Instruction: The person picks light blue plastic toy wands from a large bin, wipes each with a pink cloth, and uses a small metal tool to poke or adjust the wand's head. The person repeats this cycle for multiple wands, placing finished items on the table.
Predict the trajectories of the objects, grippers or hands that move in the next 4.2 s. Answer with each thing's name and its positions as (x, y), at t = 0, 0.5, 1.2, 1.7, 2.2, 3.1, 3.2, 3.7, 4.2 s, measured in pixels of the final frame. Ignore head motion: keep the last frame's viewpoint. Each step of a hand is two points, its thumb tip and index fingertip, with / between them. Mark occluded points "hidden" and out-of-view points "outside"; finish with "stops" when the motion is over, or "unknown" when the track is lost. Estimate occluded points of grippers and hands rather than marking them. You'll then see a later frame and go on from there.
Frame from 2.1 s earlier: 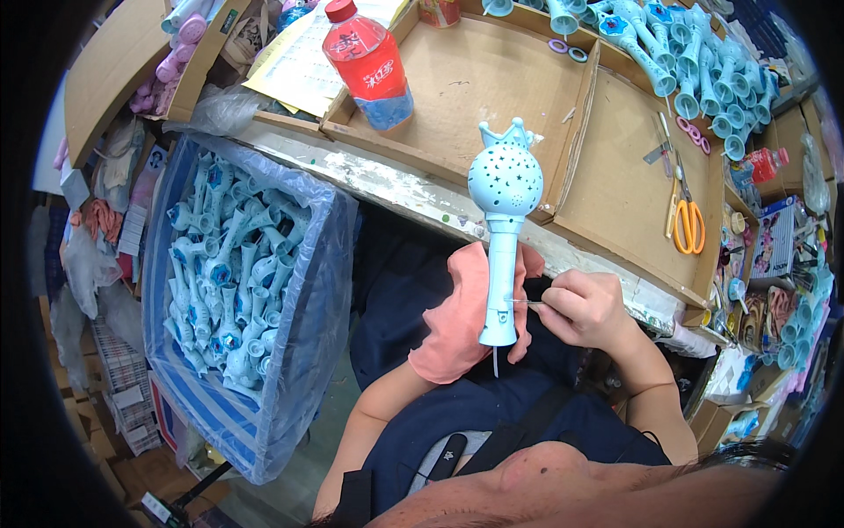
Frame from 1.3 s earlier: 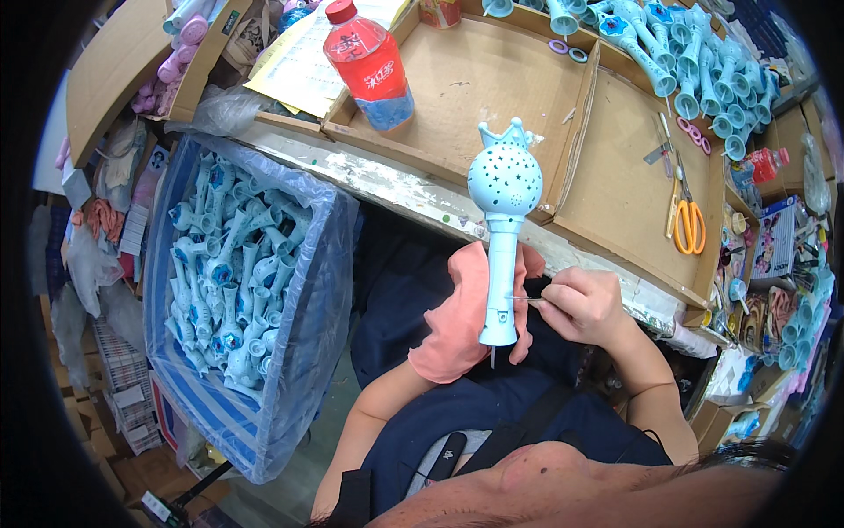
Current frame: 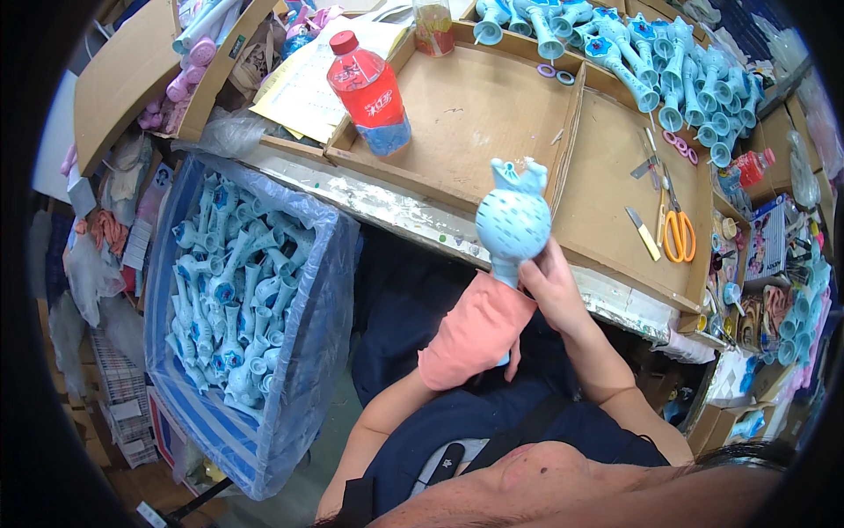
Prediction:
light blue toy wand: (508, 257) (511, 252) (504, 258) (499, 255) (451, 297) (470, 326) (467, 325) (472, 317) (470, 309)
pink cloth: (475, 330) (474, 336) (466, 335) (451, 337) (392, 320) (398, 329) (394, 334) (391, 339) (393, 349)
left hand: (520, 317)/(522, 298) (521, 325)/(520, 314) (519, 342)/(516, 330) (482, 283)/(498, 289) (372, 267)/(425, 251) (423, 272)/(423, 285) (423, 276)/(426, 281) (435, 283)/(420, 266) (389, 282)/(466, 281)
right hand: (518, 264)/(522, 223) (543, 232)/(499, 212) (554, 232)/(489, 224) (548, 221)/(472, 240) (449, 331)/(474, 269) (491, 316)/(477, 351) (488, 315)/(477, 342) (499, 297)/(480, 338) (477, 336)/(473, 314)

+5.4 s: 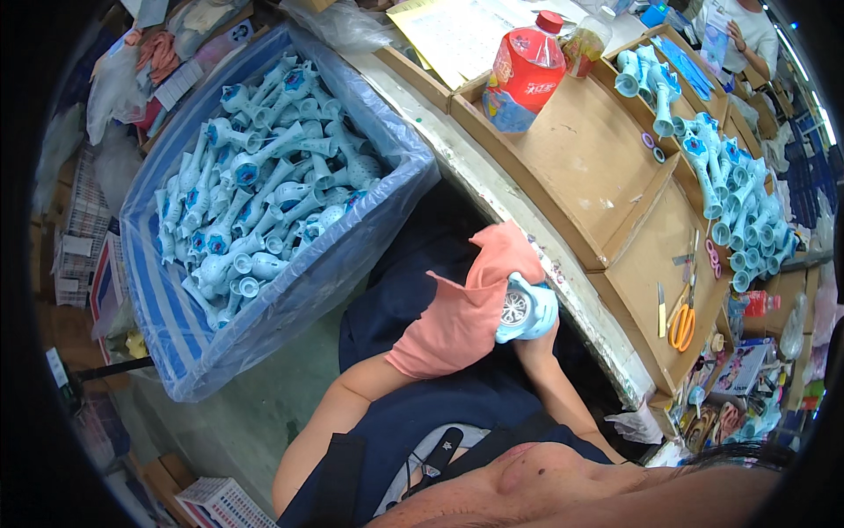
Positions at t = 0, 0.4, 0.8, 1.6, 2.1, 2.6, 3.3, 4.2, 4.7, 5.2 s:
light blue toy wand: (527, 312) (517, 307) (491, 308) (685, 114) hidden hidden hidden hidden hidden hidden
light blue toy wand: hidden hidden hidden hidden hidden hidden (327, 157) (415, 231) (416, 230) (432, 259)
pink cloth: (462, 310) (440, 309) (435, 290) (265, 334) (197, 227) (195, 240) (214, 225) (348, 239) (377, 259) (372, 263)
left hand: (514, 303)/(522, 289) (478, 245)/(538, 279) (457, 221)/(491, 261) (239, 309)/(270, 290) (200, 169)/(211, 174) (195, 200)/(196, 206) (235, 203)/(241, 205) (431, 227)/(392, 199) (371, 210)/(397, 203) (371, 206)/(407, 205)
right hand: (503, 310)/(524, 290) (501, 311)/(527, 280) (500, 357)/(510, 331) (688, 115)/(683, 116) (529, 182)/(514, 172) (310, 136)/(300, 130) (361, 194)/(358, 190) (425, 286)/(438, 272) (417, 287)/(437, 264) (434, 306)/(448, 288)

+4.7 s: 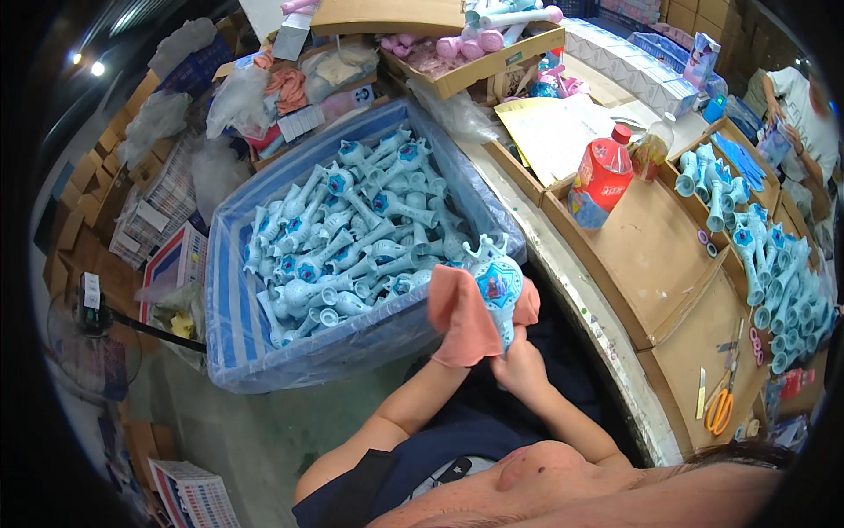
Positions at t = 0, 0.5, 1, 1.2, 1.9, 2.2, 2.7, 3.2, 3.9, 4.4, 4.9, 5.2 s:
light blue toy wand: (500, 298) (509, 324) (514, 365) (517, 367) (528, 347) (538, 360) (530, 358) (514, 321) (529, 336) (509, 328) (599, 336) (579, 328)
pink cloth: (464, 314) (461, 315) (470, 308) (475, 315) (471, 329) (483, 337) (485, 332) (485, 346) (479, 356) (474, 352) (531, 382) (528, 359)
left hand: (469, 273)/(490, 272) (471, 269)/(500, 274) (518, 305)/(515, 306) (521, 320)/(516, 316) (485, 270)/(542, 312) (488, 300)/(571, 331) (519, 307)/(541, 324) (512, 317)/(520, 298) (521, 347)/(507, 310) (503, 347)/(497, 314) (559, 363)/(554, 351) (569, 357)/(558, 344)
right hand: (489, 349)/(509, 333) (500, 367)/(515, 356) (520, 408)/(540, 398) (519, 409)/(539, 400) (528, 383)/(542, 366) (528, 362)/(540, 348) (541, 369)/(548, 355) (507, 385)/(509, 369) (561, 331)/(567, 309) (603, 315)/(597, 326) (646, 282)/(644, 256) (609, 287)/(617, 270)

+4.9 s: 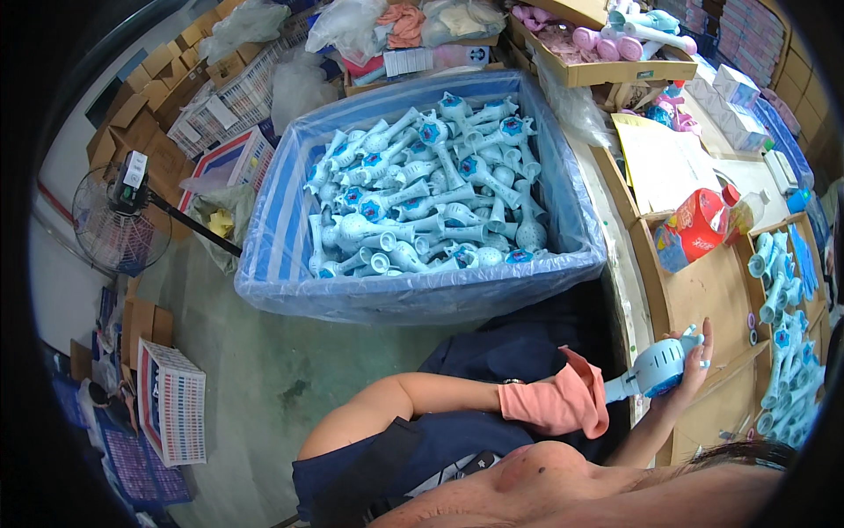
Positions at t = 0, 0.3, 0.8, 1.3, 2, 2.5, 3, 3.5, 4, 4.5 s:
light blue toy wand: (638, 379) (623, 364) (613, 369) (613, 362) (615, 352) (625, 359) (605, 372) (568, 368) (560, 389) (550, 397)
pink cloth: (561, 399) (568, 375) (544, 388) (542, 384) (549, 394) (553, 362) (545, 336) (548, 339) (542, 352) (561, 354)
left hand: (593, 390)/(593, 377) (605, 388)/(600, 372) (585, 364)/(589, 372) (578, 392)/(578, 387) (590, 391)/(593, 389) (601, 357)/(597, 367) (564, 294)/(597, 313) (589, 313)/(615, 335) (573, 376)/(582, 356) (578, 352)/(577, 358)
right hand: (699, 344)/(703, 318) (665, 335)/(675, 321) (684, 332)/(669, 306) (662, 351)/(634, 323) (655, 360)/(618, 327) (618, 358)/(615, 340) (597, 384)/(588, 369) (544, 389)/(560, 357) (536, 386)/(562, 362) (536, 399)/(543, 378)

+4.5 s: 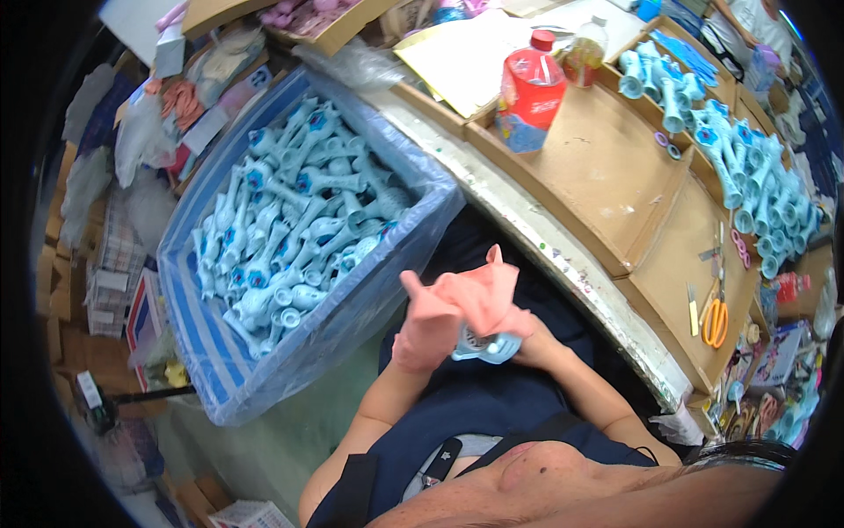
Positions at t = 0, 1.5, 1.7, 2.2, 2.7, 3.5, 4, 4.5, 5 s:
light blue toy wand: (491, 343) (574, 313) (581, 312) (584, 309) (584, 300) (708, 179) (688, 208) (699, 112) (688, 90)
pink cloth: (459, 309) (539, 319) (549, 316) (550, 316) (542, 318) (575, 262) (626, 251) stops
small knife with cream handle: (694, 312) (651, 286) (643, 280) (639, 294) (667, 276) stops
left hand: (470, 301)/(482, 299) (565, 336)/(567, 326) (576, 315)/(568, 318) (579, 311)/(572, 317) (558, 285)/(574, 312) (496, 250)/(527, 232) (529, 262)/(552, 266) (465, 245)/(531, 239) (476, 246)/(528, 236)
right hand: (489, 346)/(480, 325) (642, 285)/(649, 287) (635, 286)/(643, 288) (630, 294)/(638, 297) (596, 302)/(608, 274) (696, 242)/(672, 243) (699, 261)/(688, 228) (697, 116)/(702, 117) (593, 291)/(582, 274)

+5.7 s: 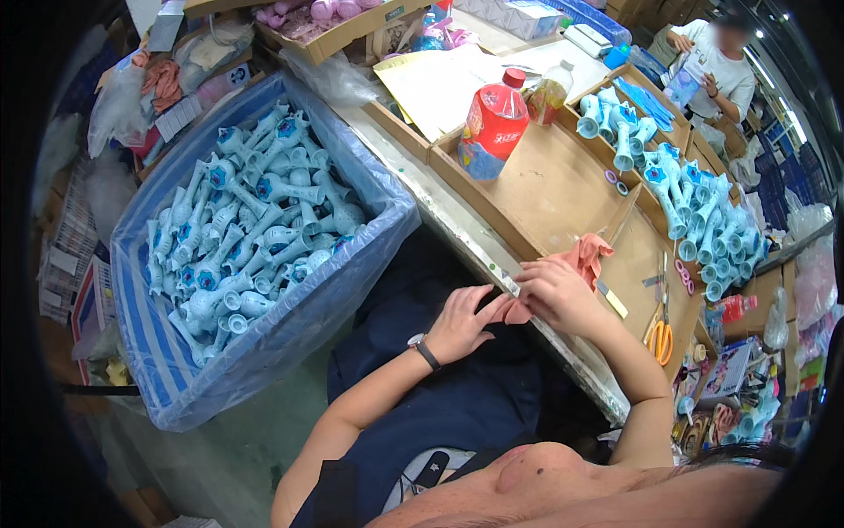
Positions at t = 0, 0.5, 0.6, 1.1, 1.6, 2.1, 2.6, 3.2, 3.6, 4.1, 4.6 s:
pink cloth: (567, 271) (406, 312) (396, 303) (420, 322) (398, 320) (400, 332) (391, 308) (348, 303) (370, 309) (359, 303) (183, 232)
red-labelled plastic bottle: (493, 127) (493, 127) (493, 127) (493, 127) (493, 127) (493, 127) (494, 124) (477, 176) (422, 179) (487, 147) (507, 123)
left hand: (495, 328)/(505, 294) (396, 269)/(429, 256) (416, 263)/(444, 249) (461, 314)/(456, 298) (451, 319)/(450, 284) (455, 316)/(462, 307) (440, 324)/(438, 289) (323, 276)/(364, 270) (370, 269)/(407, 247) (328, 276)/(395, 264) (159, 231)/(185, 190)
right hand: (527, 300)/(521, 292) (491, 238)/(492, 225) (438, 236)/(439, 223) (467, 268)/(450, 266) (454, 310)/(452, 314) (446, 281)/(445, 277) (469, 135)/(524, 111) (481, 201)/(462, 173) (425, 213)/(393, 215) (485, 164)/(513, 124) (441, 160)/(441, 134)

